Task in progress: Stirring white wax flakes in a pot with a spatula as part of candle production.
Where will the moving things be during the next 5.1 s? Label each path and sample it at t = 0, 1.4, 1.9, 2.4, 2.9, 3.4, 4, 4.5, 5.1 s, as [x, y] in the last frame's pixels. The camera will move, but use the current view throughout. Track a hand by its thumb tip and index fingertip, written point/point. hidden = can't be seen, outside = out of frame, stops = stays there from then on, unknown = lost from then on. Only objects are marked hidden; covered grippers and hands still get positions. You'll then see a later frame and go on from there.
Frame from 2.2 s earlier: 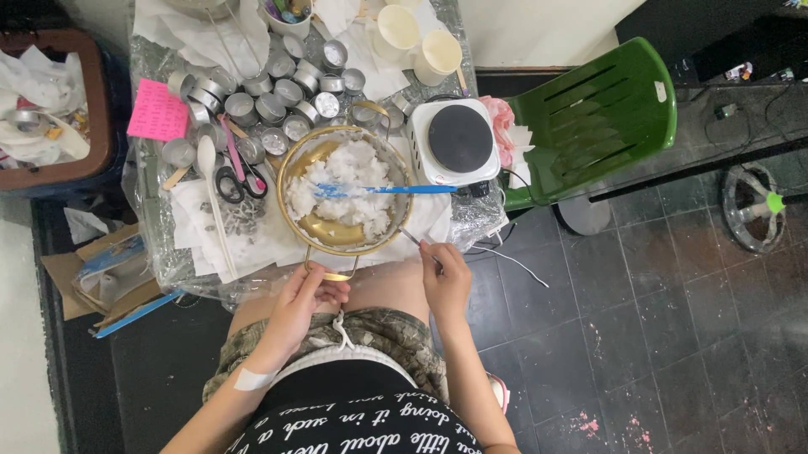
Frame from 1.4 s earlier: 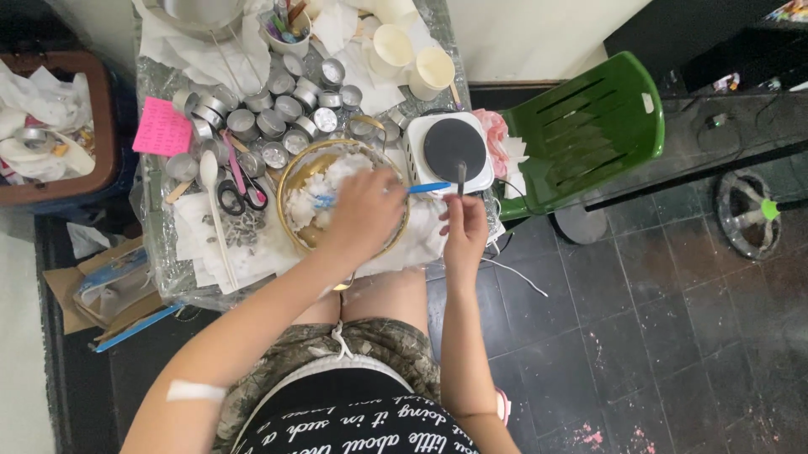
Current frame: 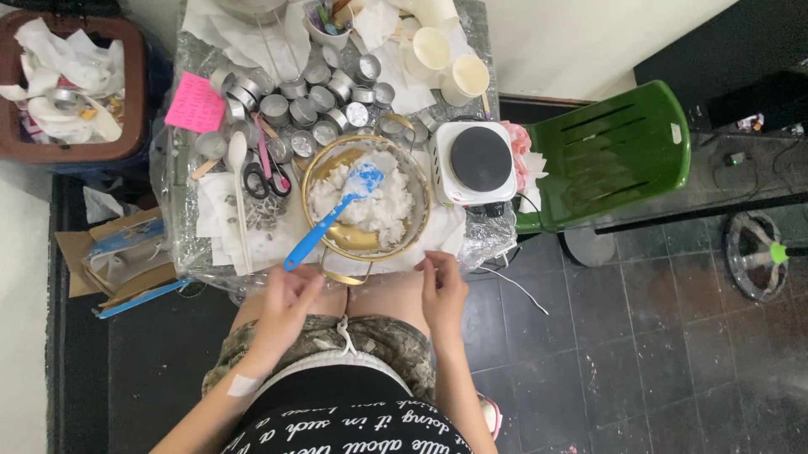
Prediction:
gold two-handled pot: [366, 198] [344, 194] [343, 195] [342, 195] [342, 207] [347, 211] stops
thin metal scraping tool: [428, 266] [430, 192] [427, 210] [417, 228] [416, 247] [404, 263] [413, 254] [431, 217] [435, 202]
left hand: [322, 282]/[309, 266] [250, 193]/[262, 196] [251, 193]/[263, 196] [250, 199]/[262, 202] [252, 226]/[264, 228] [255, 233]/[268, 237] stops
right hand: [429, 262]/[431, 253] [440, 196]/[440, 192] [438, 208]/[435, 204] [424, 233]/[420, 227] [417, 250]/[415, 244] [406, 266]/[404, 259] [414, 262]/[413, 252] [435, 236]/[430, 226] [429, 214]/[431, 209]

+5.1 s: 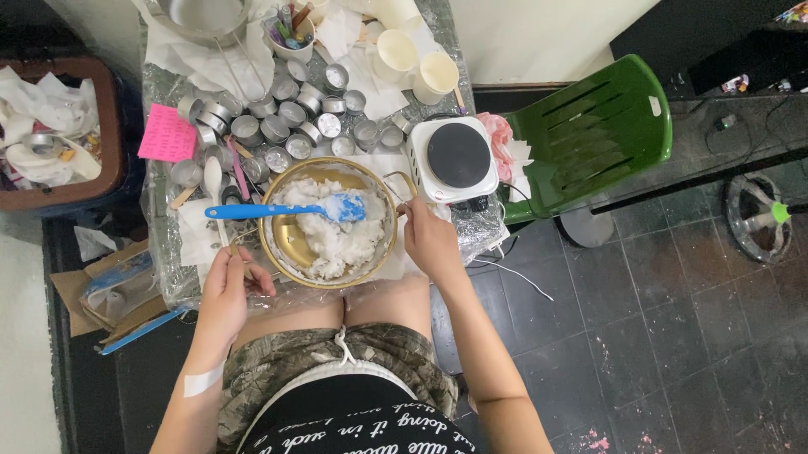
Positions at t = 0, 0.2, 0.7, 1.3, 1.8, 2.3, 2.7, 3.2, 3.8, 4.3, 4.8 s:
thin metal scraping tool: [413, 202] [420, 204] [431, 201] [401, 183] [399, 187] [403, 182] [403, 192] [402, 216] [412, 223] [406, 235] [398, 188]
right hand: [409, 215]/[410, 209] [411, 219]/[414, 219] [433, 203]/[438, 197] [412, 191]/[411, 187] [408, 191]/[405, 186] [418, 191]/[414, 181] [416, 200]/[413, 191] [416, 213]/[413, 205] [419, 229]/[414, 221] [420, 244]/[415, 234] [406, 188]/[407, 186]

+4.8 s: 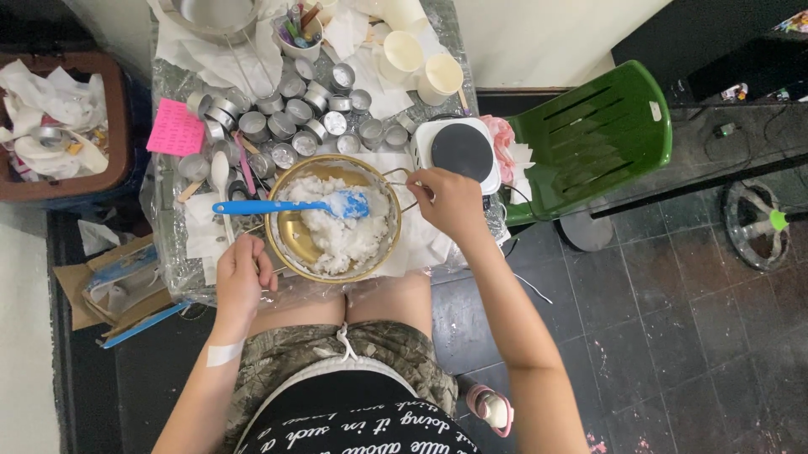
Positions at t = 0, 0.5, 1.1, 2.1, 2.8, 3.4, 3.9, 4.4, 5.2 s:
thin metal scraping tool: [404, 184] [402, 215] [381, 263] [384, 263] [409, 246] [396, 253] [420, 265] [393, 246] [418, 246]
left hand: [245, 235]/[262, 255] [237, 237]/[262, 254] [246, 249]/[270, 263] [254, 258]/[275, 274] [255, 254]/[275, 271] [254, 253]/[274, 270] [254, 250]/[273, 268] [256, 251]/[273, 268] [262, 255]/[278, 272]
right hand: [412, 184]/[413, 182] [413, 219]/[412, 217] [398, 265]/[393, 263] [394, 269]/[391, 265] [421, 259]/[422, 256] [402, 259]/[405, 260] [430, 273]/[431, 269] [405, 256]/[399, 252] [428, 256]/[428, 248]

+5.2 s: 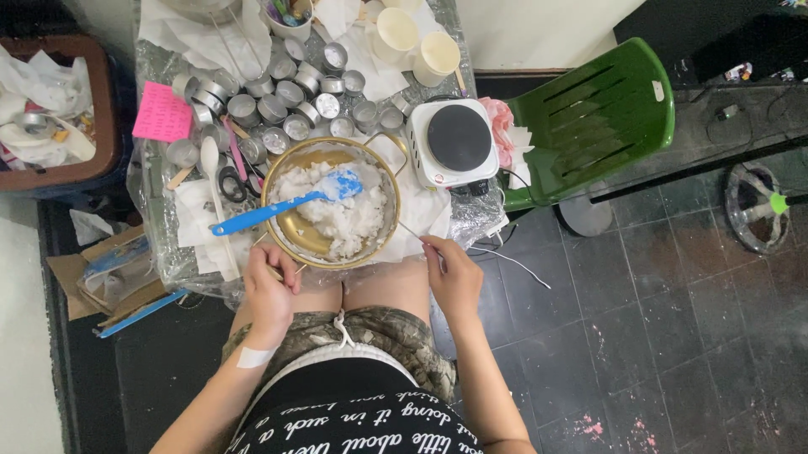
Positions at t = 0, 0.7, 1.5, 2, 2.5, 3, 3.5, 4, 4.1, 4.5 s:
blue silicone spatula: [287, 204] [287, 204] [292, 208] [271, 215] [270, 222] [280, 222] [284, 222] [284, 225] [283, 226] [290, 228]
thin metal scraping tool: [417, 236] [404, 244] [439, 244] [439, 208] [423, 203] [417, 223] [385, 285] [393, 293] [409, 282] [409, 231]
left hand: [257, 248]/[275, 264] [259, 256]/[279, 271] [246, 236]/[239, 223] [227, 233]/[230, 231] [225, 244]/[230, 241] [243, 250]/[245, 244] [253, 252]/[255, 246] [249, 254]/[254, 248] [249, 253]/[253, 249] [264, 260]/[265, 252]
right hand: [427, 247]/[427, 238] [402, 257]/[399, 245] [440, 259]/[437, 247] [419, 221]/[424, 233] [405, 209]/[420, 217] [394, 212]/[416, 210] [370, 275]/[387, 267] [376, 279]/[381, 276] [389, 269]/[397, 273] [388, 222]/[404, 226]

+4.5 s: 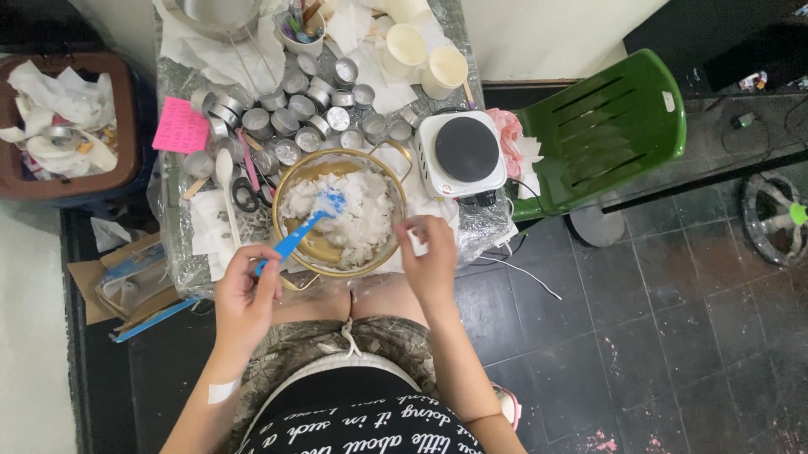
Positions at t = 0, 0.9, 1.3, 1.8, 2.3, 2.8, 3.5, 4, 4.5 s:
blue silicone spatula: [300, 232] [344, 235] [421, 204] [382, 251] [382, 252] [399, 252] [393, 221] [401, 202] [395, 243]
thin metal scraping tool: [417, 237] [399, 231] stops
left hand: [274, 263]/[276, 256] [347, 278]/[352, 256] [291, 261]/[262, 238] [289, 268]/[277, 266] [294, 272]/[283, 267] [299, 275]/[287, 270] [305, 276]/[291, 271] [284, 264]/[303, 281] [290, 266]/[317, 284]
right hand: [396, 228]/[412, 232] [343, 290]/[347, 245] [447, 202]/[438, 205] [416, 268]/[408, 274] [429, 256]/[416, 271] [454, 241]/[438, 259] [437, 226]/[422, 238] [404, 211]/[406, 201] [399, 245]/[402, 261]

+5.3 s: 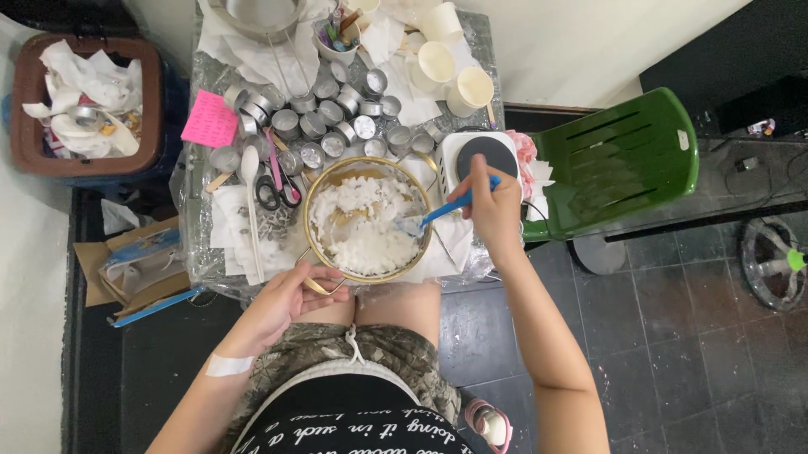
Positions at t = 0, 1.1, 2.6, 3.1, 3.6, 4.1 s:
gold two-handled pot: [367, 219] [386, 227] [375, 230] [375, 228] [374, 226] [375, 233]
blue silicone spatula: [446, 207] [431, 274] [449, 230] [411, 262] [431, 249] [439, 247]
left hand: [304, 260]/[336, 277] [355, 289]/[375, 313] [296, 241]/[304, 257] [296, 220]/[300, 229] [294, 219]/[299, 218] [300, 217]/[306, 216]
right hand: [476, 158]/[457, 195] [433, 262]/[430, 285] [460, 226]/[452, 228] [417, 274]/[411, 278] [447, 245]/[437, 268] [458, 235]/[458, 268]

